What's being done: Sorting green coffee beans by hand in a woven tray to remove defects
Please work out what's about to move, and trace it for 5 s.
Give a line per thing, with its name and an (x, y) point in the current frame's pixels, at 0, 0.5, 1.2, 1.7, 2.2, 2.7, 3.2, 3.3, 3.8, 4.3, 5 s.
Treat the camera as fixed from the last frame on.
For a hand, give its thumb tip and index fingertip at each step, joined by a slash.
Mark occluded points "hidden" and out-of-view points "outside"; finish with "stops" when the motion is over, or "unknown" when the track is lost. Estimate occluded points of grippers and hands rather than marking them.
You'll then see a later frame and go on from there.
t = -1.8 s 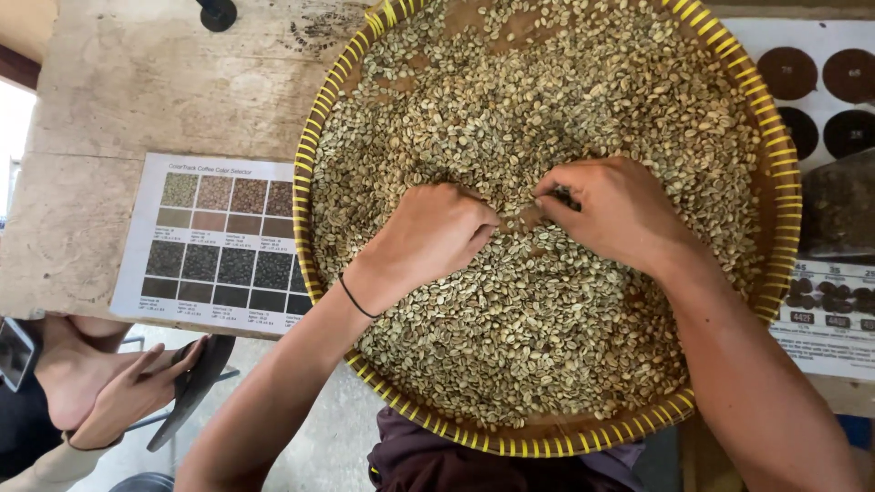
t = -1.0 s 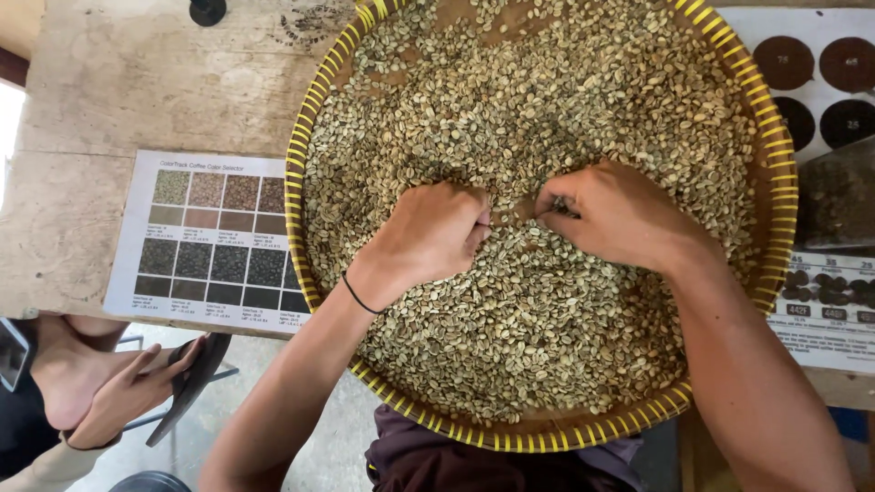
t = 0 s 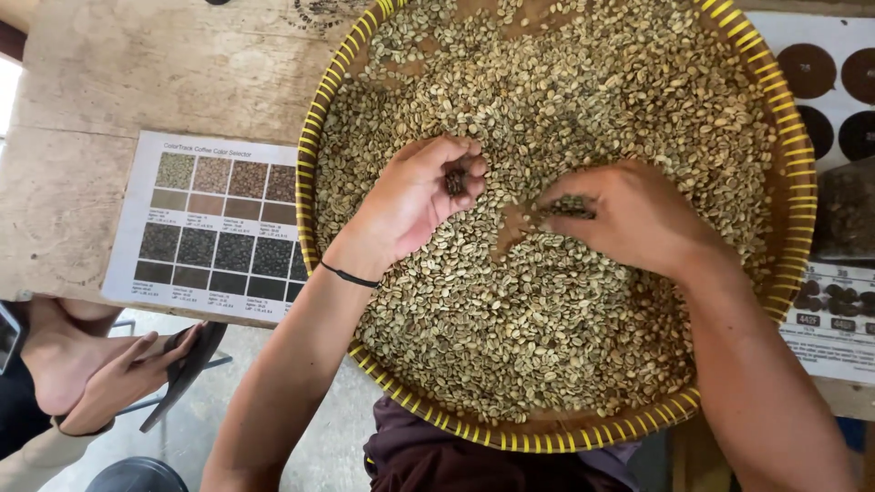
handful of dark defective coffee beans: (455, 180) (476, 232) (480, 237) (483, 240) (483, 241) (480, 239) (467, 230) (464, 229) (472, 235) hidden hidden
left hand: (467, 144)/(479, 152) (493, 248)/(500, 240) (515, 265)/(518, 256) (504, 242)/(510, 235) (498, 247)/(504, 238) (494, 247)/(494, 243) (471, 236)/(473, 235) (469, 238)/(475, 233) (485, 235)/(491, 231) (488, 238)/(486, 234) (502, 230)/(499, 228)
right hand: (544, 224)/(546, 210) (565, 211)/(550, 204) (567, 217)/(550, 204) (552, 252)/(542, 232) (559, 232)/(542, 216) (543, 239)/(523, 229) (514, 244)/(508, 240) (511, 247)/(509, 241) (539, 241)/(525, 239) (522, 246)/(514, 239) (568, 209)/(544, 204)

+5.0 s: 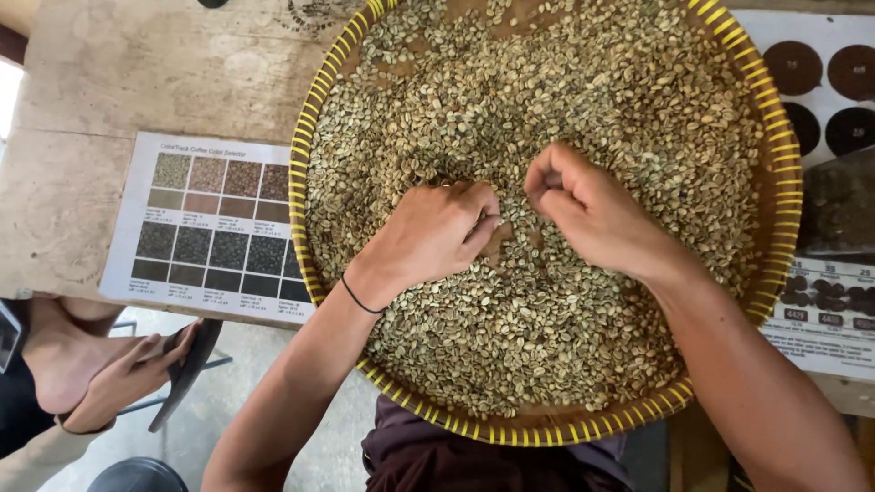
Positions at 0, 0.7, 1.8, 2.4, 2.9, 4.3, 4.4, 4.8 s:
left hand: (491, 225)/(488, 223) (481, 194)/(500, 198) (498, 243)/(498, 246) (487, 215)/(500, 215) (559, 156)/(588, 158) (574, 227)/(592, 143) (580, 226)/(595, 139) (560, 217)/(573, 133)
right hand: (554, 203)/(530, 198) (536, 268)/(540, 261) (512, 281)/(506, 275) (544, 252)/(525, 249) (569, 189)/(562, 189) outside outside outside

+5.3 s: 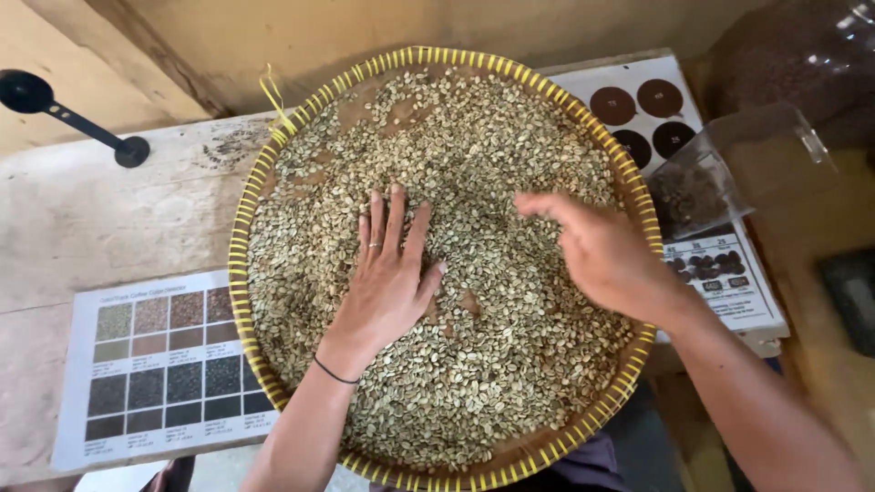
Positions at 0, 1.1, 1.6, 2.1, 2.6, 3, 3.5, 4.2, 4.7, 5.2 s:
left hand: (443, 267)/(428, 205) (444, 260)/(423, 205) (383, 212)/(368, 180) (402, 222)/(400, 194) (419, 223)/(437, 213) (430, 219)/(441, 201) (418, 214)/(433, 200) (460, 249)/(456, 255) (443, 225)/(443, 223) (440, 205)/(446, 211)
right hand: (601, 182)/(563, 153) (635, 193)/(636, 159) (374, 294)/(403, 227) (417, 314)/(396, 309) (477, 222)/(475, 211) (473, 226)/(474, 214) (477, 234)/(481, 226) (511, 195)/(513, 185) (518, 217)/(513, 214) (504, 229)/(503, 222)

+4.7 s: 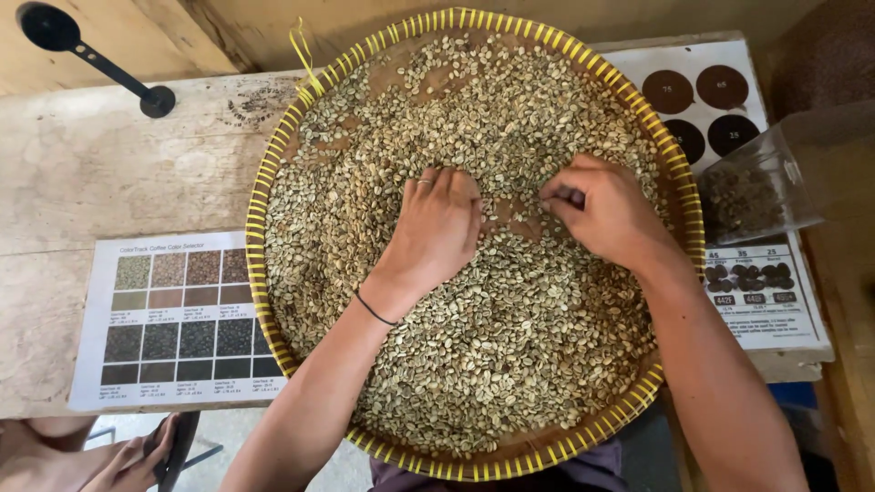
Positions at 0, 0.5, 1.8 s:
left hand: (471, 209)/(471, 206) (471, 187)/(477, 194) (451, 245)/(453, 244)
right hand: (552, 207)/(547, 203) (536, 219)/(535, 211) (519, 216)/(497, 205)

